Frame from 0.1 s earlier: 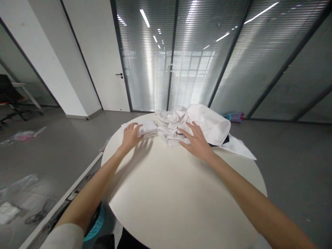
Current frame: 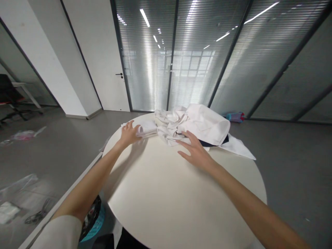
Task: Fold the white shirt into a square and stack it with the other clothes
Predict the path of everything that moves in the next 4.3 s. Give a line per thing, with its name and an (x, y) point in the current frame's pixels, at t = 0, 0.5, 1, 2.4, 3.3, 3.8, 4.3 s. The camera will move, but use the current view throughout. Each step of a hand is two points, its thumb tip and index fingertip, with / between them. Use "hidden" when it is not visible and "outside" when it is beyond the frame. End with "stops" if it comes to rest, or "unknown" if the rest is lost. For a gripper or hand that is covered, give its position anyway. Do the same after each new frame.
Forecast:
white shirt: (142, 127) (143, 112) (172, 157) (166, 170) (167, 176) (171, 163) (163, 166)
left hand: (140, 135)/(140, 127) (129, 118)/(130, 116) (146, 150)/(145, 149) (156, 175)/(157, 171) (153, 165)/(148, 165) (121, 153)/(122, 153) (109, 151)/(112, 140)
right hand: (180, 150)/(176, 141) (178, 157)/(174, 151) (185, 154)/(182, 146) (182, 165)/(177, 158) (168, 154)/(168, 157) unknown

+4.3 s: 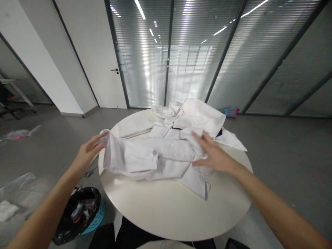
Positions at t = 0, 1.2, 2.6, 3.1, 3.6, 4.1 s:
white shirt: (158, 156) (177, 80) (161, 114) stops
white shirt: (135, 126) (135, 126) (142, 150) (150, 171) (156, 184) (173, 174)
left hand: (106, 144)/(108, 135) (156, 142)/(159, 140) (129, 166)/(129, 169) (126, 145)/(126, 148) (136, 168)/(141, 157) (99, 149)/(97, 144)
right hand: (196, 160)/(196, 133) (170, 97)/(168, 88) (157, 122)/(158, 114) (168, 120)/(165, 118) (167, 169)/(163, 163) (239, 154)/(237, 157)

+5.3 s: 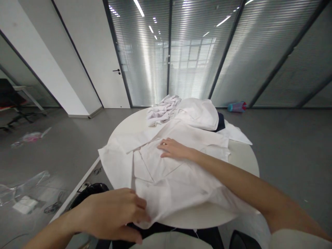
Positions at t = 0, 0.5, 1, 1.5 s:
white shirt: (174, 169) (180, 173) (188, 172) (188, 160)
left hand: (144, 230)/(146, 223) (138, 159)/(139, 144) (150, 154)/(149, 157) (134, 138)/(132, 132)
right hand: (160, 156)/(157, 149) (215, 86)/(210, 88) unknown

